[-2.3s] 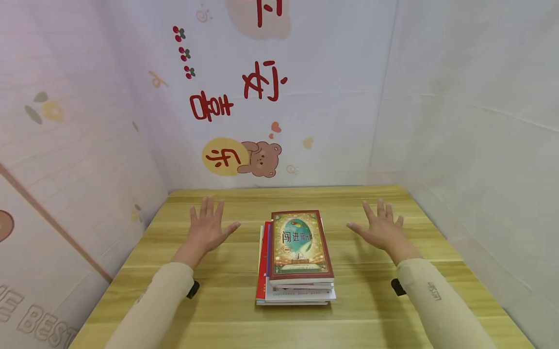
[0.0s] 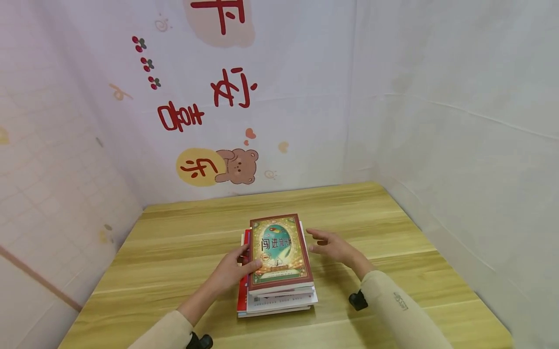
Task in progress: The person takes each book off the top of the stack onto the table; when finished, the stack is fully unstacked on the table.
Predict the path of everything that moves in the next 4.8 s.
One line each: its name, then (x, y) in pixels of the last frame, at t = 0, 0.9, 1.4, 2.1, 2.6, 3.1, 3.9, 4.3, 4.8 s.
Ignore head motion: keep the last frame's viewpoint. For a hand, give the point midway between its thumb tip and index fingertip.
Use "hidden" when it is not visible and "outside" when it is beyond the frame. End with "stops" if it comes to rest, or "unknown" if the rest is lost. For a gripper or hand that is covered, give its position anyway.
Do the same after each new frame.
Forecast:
brown and gold book: (278, 251) (277, 251) (275, 253) (271, 254) (271, 254) (270, 255) stops
left hand: (254, 255) (253, 254) (252, 254) (249, 258) (247, 259) (246, 259) (241, 263) (241, 269) (239, 268)

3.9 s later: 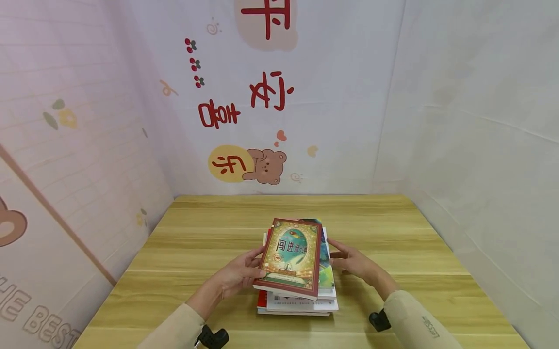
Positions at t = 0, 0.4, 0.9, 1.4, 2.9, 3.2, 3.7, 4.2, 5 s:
brown and gold book: (291, 256) (291, 255) (291, 253) (271, 231) (197, 208) (195, 212) (190, 210) stops
left hand: (266, 260) (265, 265) (264, 265) (244, 245) (178, 218) (176, 220) (168, 221) (161, 225) (166, 208)

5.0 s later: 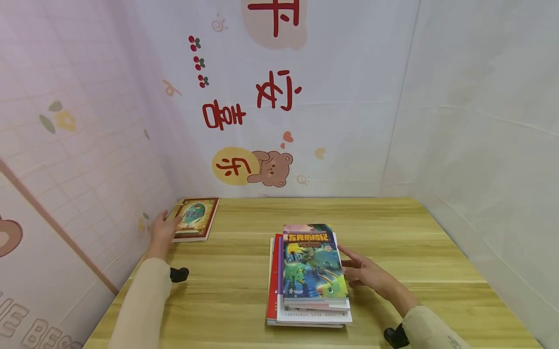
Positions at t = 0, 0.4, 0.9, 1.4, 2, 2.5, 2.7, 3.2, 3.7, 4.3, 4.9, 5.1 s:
dinosaur adventure book: (313, 262) (313, 262) (313, 262) (312, 261) (312, 262) (308, 260) (302, 259) (298, 254) (276, 224) (252, 211) (240, 213) (239, 215)
left hand: (170, 213) (200, 209) (250, 245) (283, 273) (292, 279) (285, 275) (279, 270) (270, 268) (250, 241) (232, 225) (221, 225) (220, 226)

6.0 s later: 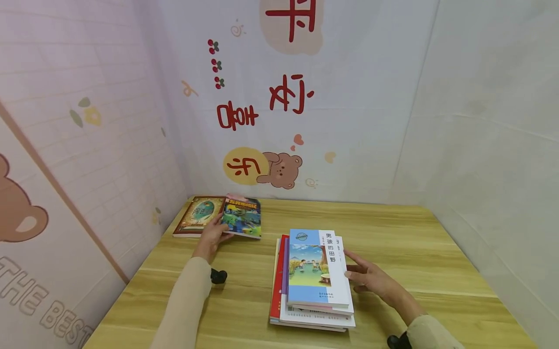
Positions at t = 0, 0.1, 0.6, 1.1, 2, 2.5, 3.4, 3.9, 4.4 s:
left hand: (223, 221) (222, 221) (221, 220) (220, 220) (231, 207) (255, 223) (290, 266) (291, 273) (292, 275)

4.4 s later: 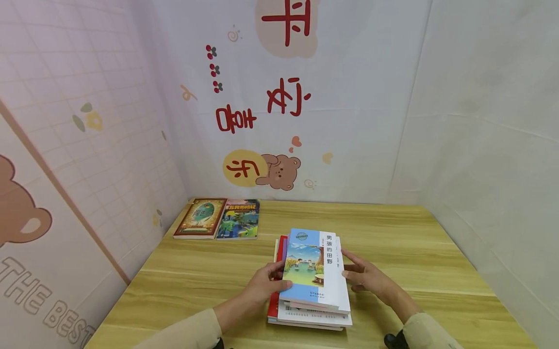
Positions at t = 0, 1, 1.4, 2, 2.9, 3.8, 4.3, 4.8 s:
light blue and white book: (311, 268) (300, 269) (289, 261) (275, 250) (233, 242) (179, 260) (164, 265) (163, 267)
left hand: (289, 275) (277, 269) (266, 263) (252, 256) (208, 250) (157, 264) (137, 274) (145, 257)

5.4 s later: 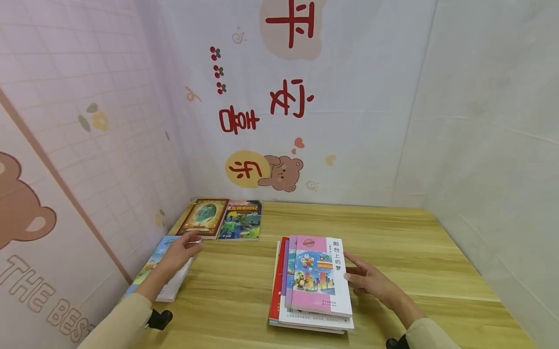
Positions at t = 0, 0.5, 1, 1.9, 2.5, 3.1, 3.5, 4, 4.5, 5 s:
pink and white book: (320, 273) (320, 273) (319, 274) (311, 272) (307, 272) (301, 272) (299, 272) (291, 268) (273, 259) (246, 259)
left hand: (200, 239) (255, 246) (288, 262) (291, 267) (286, 268) (282, 270) (280, 269) (271, 265) (251, 257) (225, 257)

